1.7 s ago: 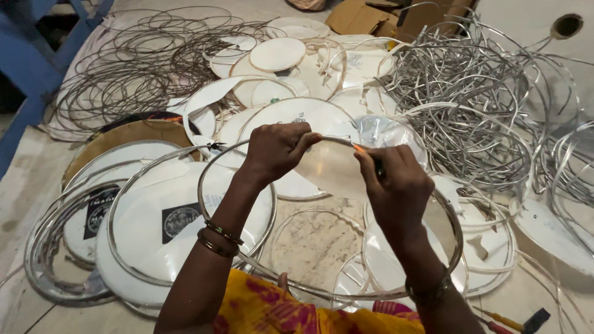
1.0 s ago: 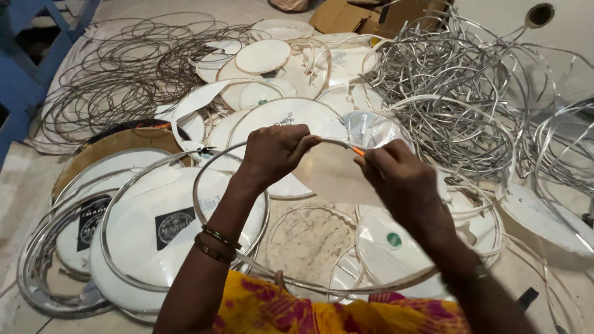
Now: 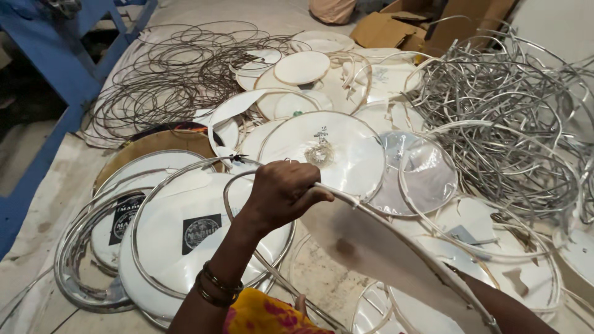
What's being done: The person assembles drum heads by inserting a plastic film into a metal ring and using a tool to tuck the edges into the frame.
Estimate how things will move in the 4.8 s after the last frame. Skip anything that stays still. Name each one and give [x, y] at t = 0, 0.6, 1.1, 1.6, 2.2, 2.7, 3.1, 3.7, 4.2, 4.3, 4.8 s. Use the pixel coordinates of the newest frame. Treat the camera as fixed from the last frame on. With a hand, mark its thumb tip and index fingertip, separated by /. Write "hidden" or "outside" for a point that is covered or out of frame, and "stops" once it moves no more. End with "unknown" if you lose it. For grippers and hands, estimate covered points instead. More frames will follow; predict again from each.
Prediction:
metal drum hoop with torn translucent film: [362, 264] [360, 262] [363, 264] [343, 238] [349, 240] [348, 243] [351, 247] [360, 271] [364, 283] [358, 271] [349, 243]
orange and green screwdriver: [394, 189] [386, 181] [405, 181] [452, 169] [393, 171] [391, 175] [383, 177] [377, 198] [366, 194] [375, 184] [378, 170]
left hand: [335, 199]/[304, 189] [344, 184]/[312, 181] [358, 187]/[325, 185] [329, 160]/[303, 168] [334, 161]/[306, 170] [334, 162]/[306, 173] [337, 171]/[307, 177] [346, 214]/[304, 198] [341, 211]/[302, 196] [341, 200]/[305, 191] [342, 168]/[313, 166]
right hand: [352, 202]/[353, 217] [393, 182]/[392, 188] [419, 187]/[400, 174] [454, 182]/[452, 166] [399, 178]/[401, 167] [399, 184]/[399, 171] [389, 184]/[390, 173] [377, 200]/[365, 202] [365, 192]/[355, 195] [384, 191]/[378, 184] [380, 173]/[384, 167]

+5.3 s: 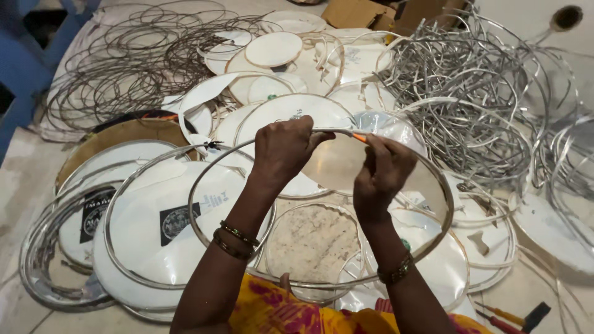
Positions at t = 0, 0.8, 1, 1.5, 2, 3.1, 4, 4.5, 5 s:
metal drum hoop with torn translucent film: [321, 208] [322, 208] [321, 210] [319, 211] [321, 219] [299, 126] [299, 165] [336, 197] hidden
orange and green screwdriver: [366, 140] [374, 135] [374, 132] [366, 121] [378, 68] [384, 232] [381, 273] outside outside
left hand: [333, 137]/[303, 137] [343, 135]/[313, 136] [343, 138]/[314, 139] [336, 142]/[308, 143] [306, 154]/[279, 155] [311, 202]/[300, 184] [305, 182]/[275, 157] [312, 202]/[298, 170] unknown
right hand: [368, 150]/[367, 138] [380, 144]/[380, 141] [389, 142]/[380, 138] [374, 123]/[369, 122] [378, 72]/[376, 68] [383, 235]/[377, 235] [378, 275]/[381, 269] outside outside

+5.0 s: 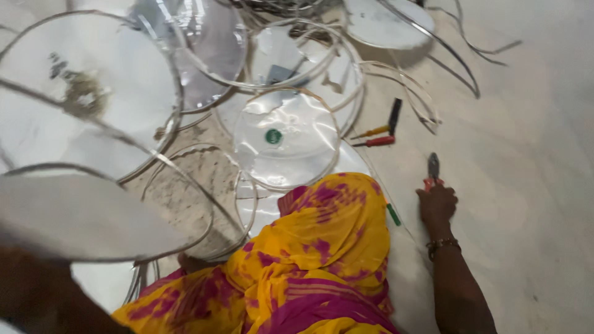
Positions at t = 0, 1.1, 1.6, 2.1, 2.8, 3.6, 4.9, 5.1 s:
metal drum hoop with torn translucent film: hidden outside outside outside [10, 228] [25, 227] outside outside
red-handled pliers: [433, 181] hidden hidden hidden hidden hidden outside outside
right hand: [418, 188]/[437, 186] [247, 303]/[229, 301] [251, 279]/[246, 297] [262, 285]/[235, 296] [261, 288]/[237, 296] [265, 312]/[241, 312] [246, 314]/[209, 309] [245, 310]/[205, 306]

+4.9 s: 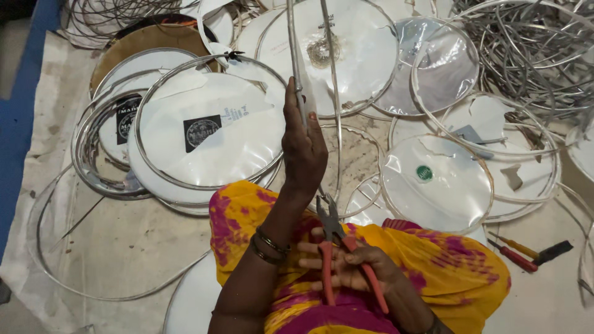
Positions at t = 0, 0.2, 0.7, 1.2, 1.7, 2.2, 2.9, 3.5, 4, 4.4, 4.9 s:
metal drum hoop with torn translucent film: [316, 88] [312, 88] [308, 85] [322, 112] [333, 123] [334, 93] [365, 97] [404, 79] [398, 85] [427, 93] [424, 86]
red-handled pliers: [338, 241] [337, 238] [332, 229] [327, 239] [310, 240] [322, 241] [384, 223] [467, 216] [519, 320] [532, 327] [532, 327]
left hand: [310, 114]/[288, 81] [307, 116]/[281, 83] [305, 100]/[278, 69] [274, 48]/[259, 35] [280, 91]/[286, 79] [314, 82]/[308, 55] [395, 31]/outside outside [425, 8]/outside [477, 26]/outside [501, 41]/[491, 10]
right hand: [349, 258]/[315, 233] [349, 255]/[315, 229] [333, 243]/[316, 227] [321, 263]/[310, 239] [317, 272]/[295, 239] [325, 264]/[305, 231] [387, 245]/[362, 203] [451, 233]/[451, 204] [508, 321]/[529, 318] [553, 277]/[576, 268] [468, 168]/[480, 147]

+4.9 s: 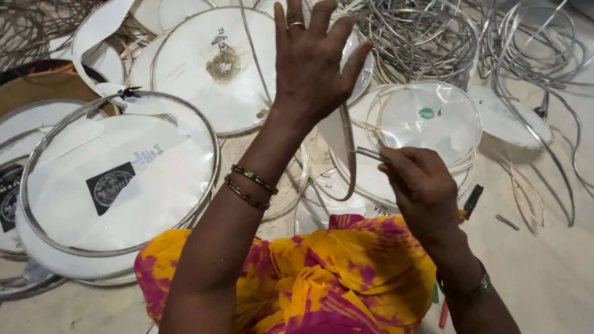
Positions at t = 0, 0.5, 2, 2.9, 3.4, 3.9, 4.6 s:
metal drum hoop with torn translucent film: [316, 102] [313, 102] [307, 91] [314, 121] [275, 107] [236, 94] [242, 119]
orange and green screwdriver: [435, 291] [435, 291] [435, 291] [435, 291] [435, 291] [452, 266] [353, 213]
left hand: [367, 45]/[349, 18] [359, 43]/[340, 21] [344, 126]/[348, 101] [303, 100]/[307, 86] unknown
right hand: [381, 168]/[383, 147] [390, 170]/[393, 157] [362, 163]/[353, 166] [480, 223]/[487, 209] [433, 297]/[436, 305] [448, 273]/[449, 273] [343, 203]/[337, 202]

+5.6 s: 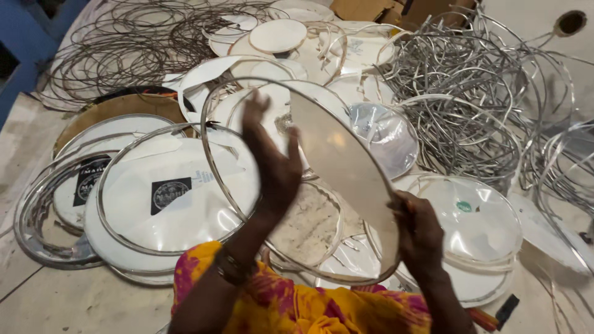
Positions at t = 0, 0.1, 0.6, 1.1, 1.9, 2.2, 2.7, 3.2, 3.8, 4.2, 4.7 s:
metal drum hoop with torn translucent film: [302, 181] [305, 181] [319, 188] [323, 187] [320, 182] [314, 177] [310, 177] [316, 189] [322, 206] [313, 177] [315, 175]
orange and green screwdriver: [394, 199] [415, 208] [460, 180] [394, 152] [388, 145] [382, 138] [368, 139] [380, 151] [402, 130] [412, 120] [385, 141]
left hand: [295, 129]/[260, 95] [272, 107]/[252, 75] [310, 127]/[291, 125] [309, 132]/[287, 132] [311, 129]/[289, 129] [311, 123]/[291, 124] [307, 118]/[289, 121] [310, 134]/[286, 130] [303, 140]/[278, 133] [302, 109]/[272, 114] [321, 107]/[292, 112]
right hand: [398, 211]/[400, 196] [410, 214]/[411, 200] [462, 211]/[458, 175] [402, 187]/[395, 161] [399, 171]/[390, 152] [386, 164]/[384, 148] [364, 158]/[369, 140] [391, 175]/[379, 154] [346, 195]/[335, 190] [421, 139]/[412, 124] [386, 160]/[393, 144]

